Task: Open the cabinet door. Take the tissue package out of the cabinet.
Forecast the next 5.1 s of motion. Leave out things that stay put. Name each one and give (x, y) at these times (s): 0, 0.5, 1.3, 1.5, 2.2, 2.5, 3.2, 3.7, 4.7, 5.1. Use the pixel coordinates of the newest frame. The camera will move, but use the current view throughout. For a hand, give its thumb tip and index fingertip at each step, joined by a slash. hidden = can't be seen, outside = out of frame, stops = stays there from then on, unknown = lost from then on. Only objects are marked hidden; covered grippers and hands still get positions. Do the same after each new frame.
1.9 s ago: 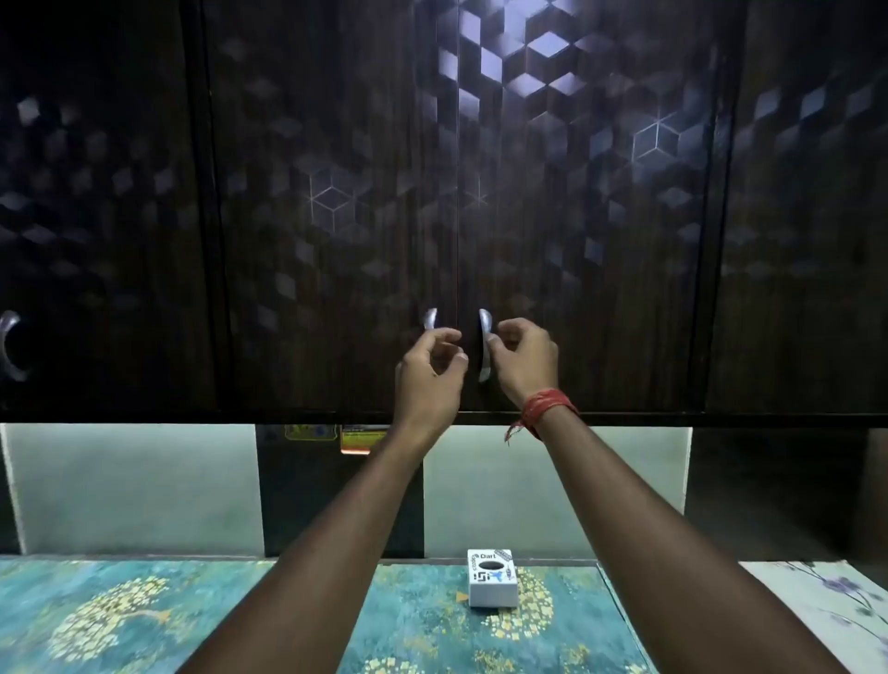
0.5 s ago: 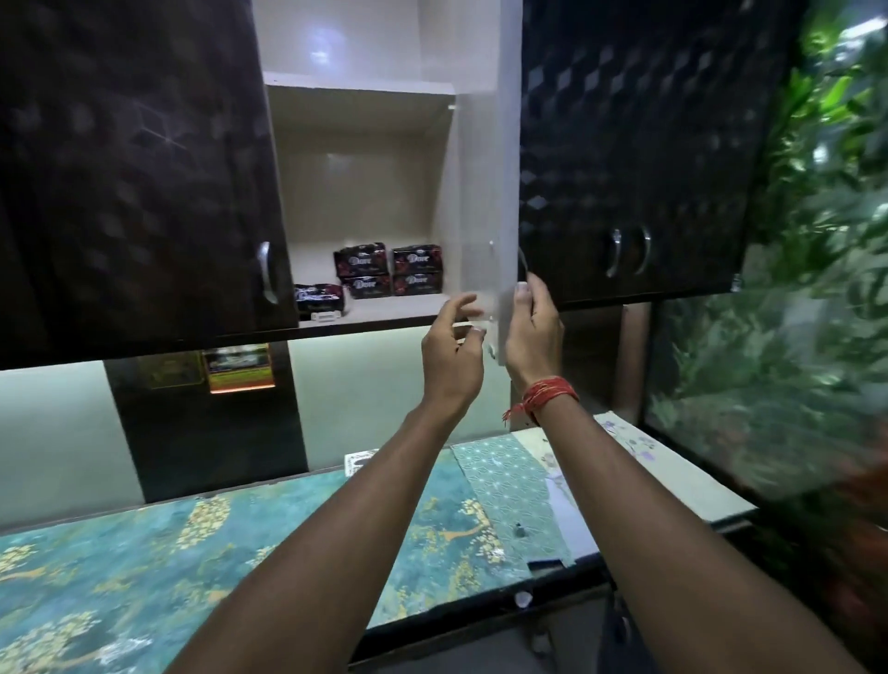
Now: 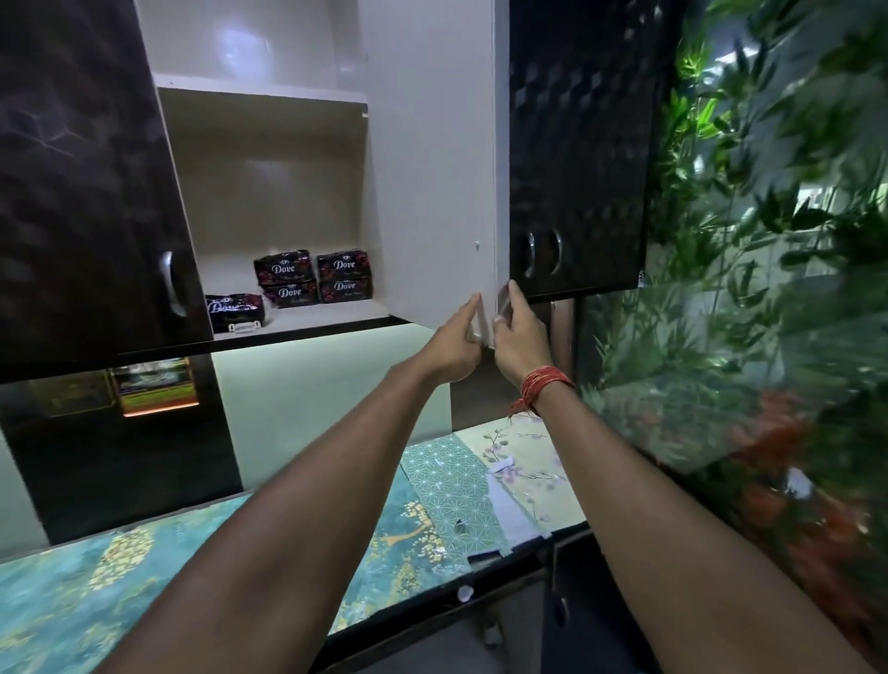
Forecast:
dark cabinet door with white inner side: (438, 164) (444, 159) (444, 183) stops
dark cabinet door with white inner side: (86, 181) (86, 181) (86, 181) (86, 181) (86, 181) outside outside outside outside outside
left hand: (471, 354)/(474, 294) (479, 349)/(486, 291) (486, 322)/(492, 286) (446, 316)/(455, 290) (145, 275)/(135, 257) (170, 276)/(182, 282) outside/(7, 313) outside outside (204, 321)/(222, 290)
right hand: (501, 317)/(514, 282) (518, 313)/(522, 277) (507, 278)/(501, 255) (440, 269)/(433, 248) (199, 269)/(202, 257) (190, 268)/(179, 263) outside/(22, 281) outside outside (224, 275)/(236, 239)

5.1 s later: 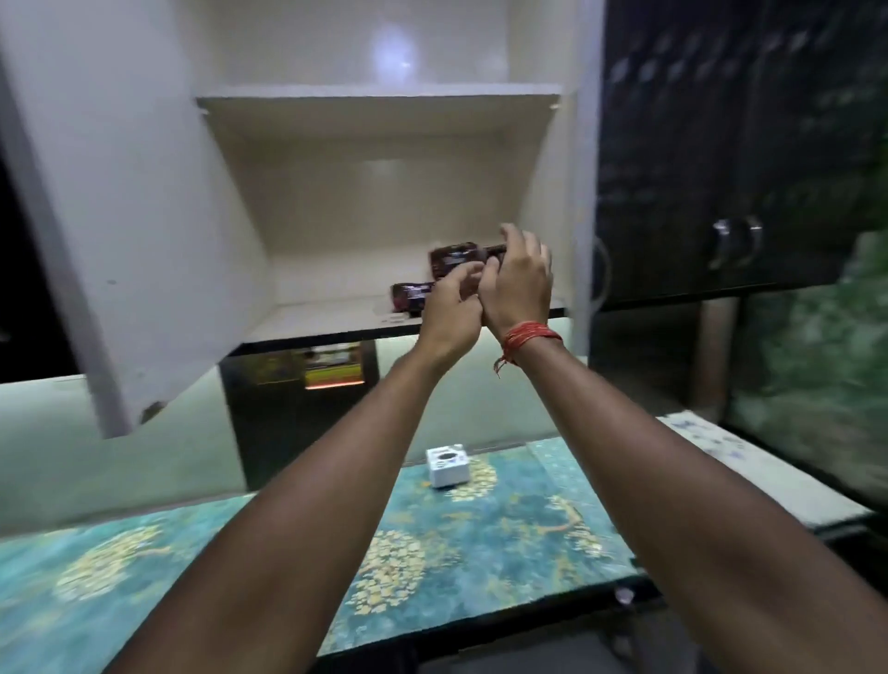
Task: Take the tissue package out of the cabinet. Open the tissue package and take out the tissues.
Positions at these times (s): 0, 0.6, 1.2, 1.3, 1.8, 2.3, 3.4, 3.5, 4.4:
dark cabinet door with white inner side: (587, 181) (650, 162) (688, 160) (688, 160) (683, 197) (683, 197) hidden hidden hidden
Dove plastic tissue package: (411, 297) (411, 297) (411, 297) (411, 297) (411, 297) (411, 297) (408, 324) (406, 353) (421, 453)
left hand: (477, 302)/(488, 274) (616, 318)/(647, 280) (681, 319)/(708, 276) (678, 316)/(704, 273) (541, 298)/(547, 267) (380, 279)/(374, 284) (395, 348)/(369, 326) (396, 376)/(373, 350) (403, 463)/(404, 450)
right hand: (500, 260)/(506, 227) (697, 258)/(709, 215) (782, 272)/(792, 211) (774, 268)/(782, 214) (583, 266)/(583, 249) (438, 270)/(444, 275) (433, 341)/(444, 321) (431, 365)/(442, 342) (431, 411)/(427, 411)

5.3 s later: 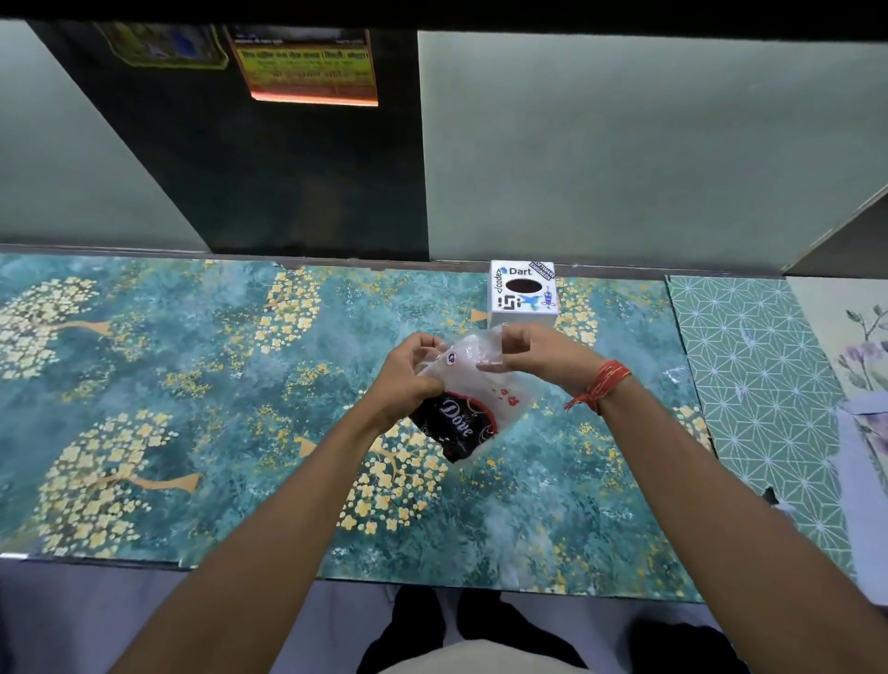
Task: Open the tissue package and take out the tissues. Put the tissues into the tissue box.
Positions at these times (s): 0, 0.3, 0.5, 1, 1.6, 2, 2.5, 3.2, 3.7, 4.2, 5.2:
Dove plastic tissue package: (472, 399) (469, 406) (471, 403) (474, 376) (370, 347) (357, 330) stops
stack of white tissues: hidden hidden hidden (497, 375) (509, 350) (492, 363) (477, 397) (475, 407) (475, 407) (475, 407) (480, 398)
white printed tissue box: (523, 293) (523, 293) (523, 293) (523, 293) (523, 293) (523, 293) (523, 293) (505, 303) (491, 330) (493, 334) (553, 335)
white square box lid with four feet: hidden hidden hidden hidden hidden hidden hidden hidden (445, 335) (387, 347) (365, 396)
left hand: (442, 389)/(445, 355) (445, 392)/(450, 355) (435, 382)/(440, 344) (442, 397)/(443, 390) (339, 370)/(317, 373) (453, 312)/(490, 338) (466, 377)/(439, 367) (477, 317)/(450, 303) (481, 334)/(461, 306) (406, 329)/(418, 337) (494, 395)/(451, 389)
right hand: (474, 365)/(505, 365) (489, 381)/(492, 376) (478, 390)/(502, 391) (488, 362)/(486, 365) (515, 350)/(521, 339) (498, 345)/(495, 340) (489, 373)/(529, 361) (508, 287)/(508, 292) (508, 309)/(495, 331) (525, 307)/(506, 335) (606, 330)/(570, 340)

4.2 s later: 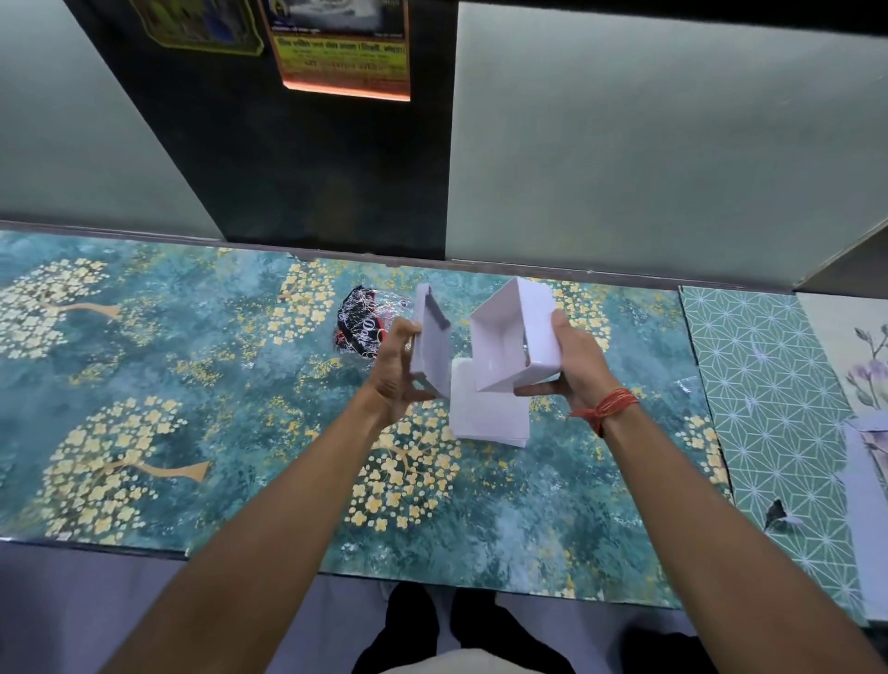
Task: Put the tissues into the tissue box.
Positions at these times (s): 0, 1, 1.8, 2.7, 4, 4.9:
stack of white tissues: (488, 410) (495, 399) (442, 346) (466, 306) (509, 369) (504, 379)
white printed tissue box: (516, 335) (578, 339) (512, 399) (517, 413) stops
white square box lid with four feet: (431, 341) (386, 401) stops
left hand: (431, 326)/(438, 335) (510, 397)/(465, 389) (435, 329)/(447, 325) (459, 303)/(468, 298) (489, 348)/(497, 355) (485, 361)/(475, 352)
right hand: (551, 310)/(529, 337) (628, 336)/(590, 345) (543, 393)/(519, 404) (526, 326)/(482, 352) (516, 354)/(522, 345) (524, 379)/(534, 372)

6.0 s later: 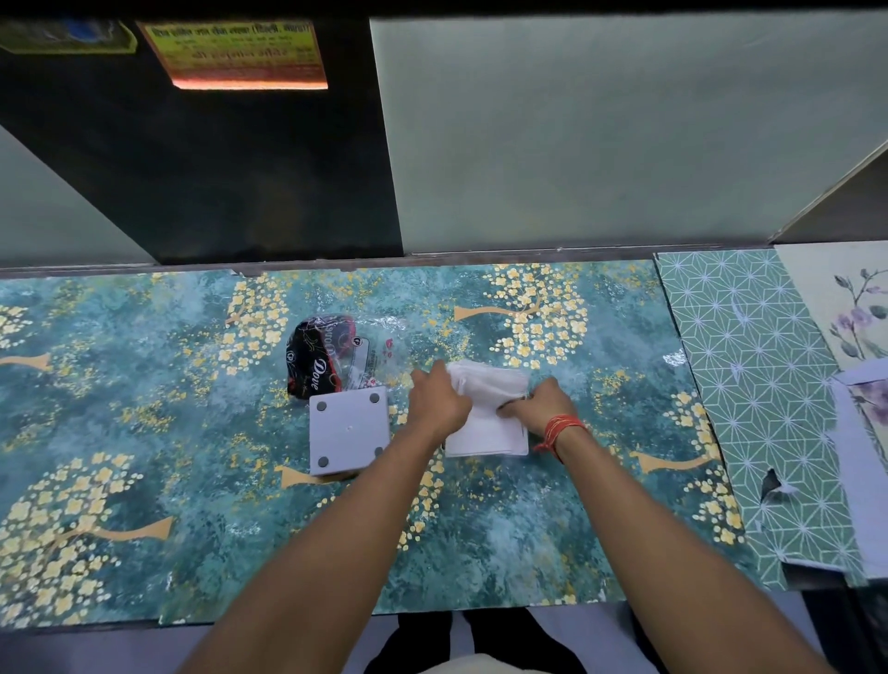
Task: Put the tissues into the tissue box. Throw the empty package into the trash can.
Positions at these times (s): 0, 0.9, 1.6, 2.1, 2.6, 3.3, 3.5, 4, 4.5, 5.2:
white printed tissue box: (488, 445) (488, 445) (488, 445) (488, 445) (488, 445) (487, 447) (483, 439) (471, 389) (464, 380) (453, 308)
white square box lid with four feet: (348, 429) (348, 429) (348, 429) (345, 422) (484, 408) (485, 414) (480, 414) hidden hidden hidden
left hand: (463, 398)/(443, 369) (455, 412)/(458, 380) (451, 409)/(441, 374) (315, 432)/(326, 440) (438, 401)/(446, 427) (448, 412)/(443, 419) (441, 383)/(460, 414) (436, 373)/(426, 362) (430, 364)/(446, 376) (421, 311)/(430, 305)
right hand: (495, 413)/(531, 400) (479, 412)/(465, 388) (467, 407)/(459, 378) (376, 421)/(384, 404) (511, 411)/(519, 406) (514, 424)/(527, 412) (512, 427)/(507, 395) (496, 355)/(491, 378) (490, 351)/(484, 366) (477, 293)/(475, 292)

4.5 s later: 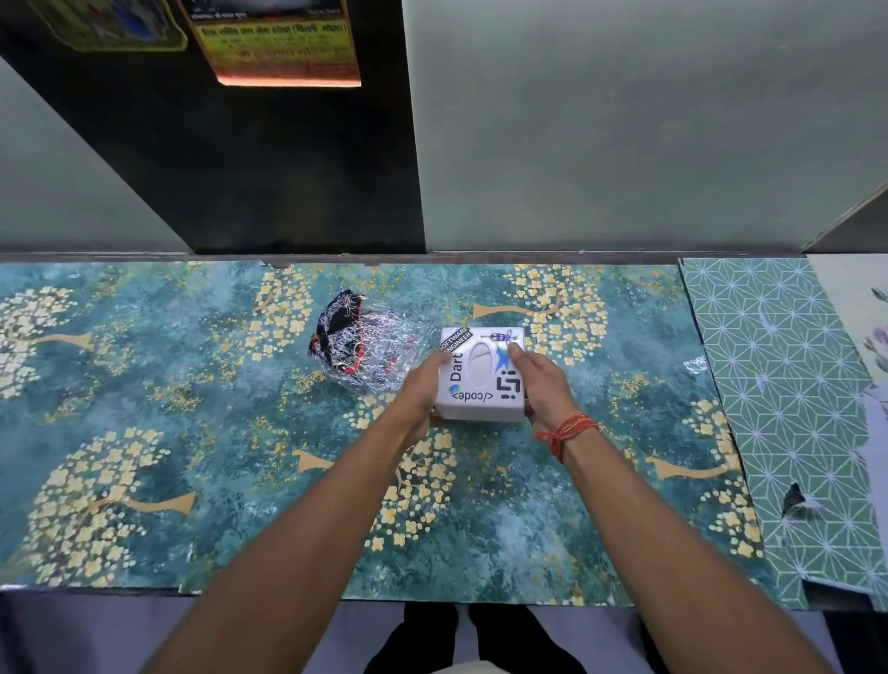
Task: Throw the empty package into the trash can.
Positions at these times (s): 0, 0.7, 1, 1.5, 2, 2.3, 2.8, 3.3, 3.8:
Dove plastic tissue package: (366, 342) (366, 342) (366, 342) (334, 354) (389, 385) (445, 418) (480, 505) (520, 611) outside
white printed tissue box: (480, 372) (472, 304) stops
left hand: (447, 357)/(462, 370) (440, 307)/(449, 301) (443, 299)/(453, 288) (312, 355)/(297, 349) (343, 405)/(347, 385) (379, 437)/(390, 430) (482, 506)/(487, 499) (497, 601)/(518, 584) outside
right hand: (507, 346)/(501, 361) (497, 290)/(495, 290) (493, 289)/(494, 286) (372, 362)/(407, 353) (429, 365)/(422, 352) (526, 387)/(511, 392) (552, 418)/(530, 416) (542, 583)/(550, 594) outside

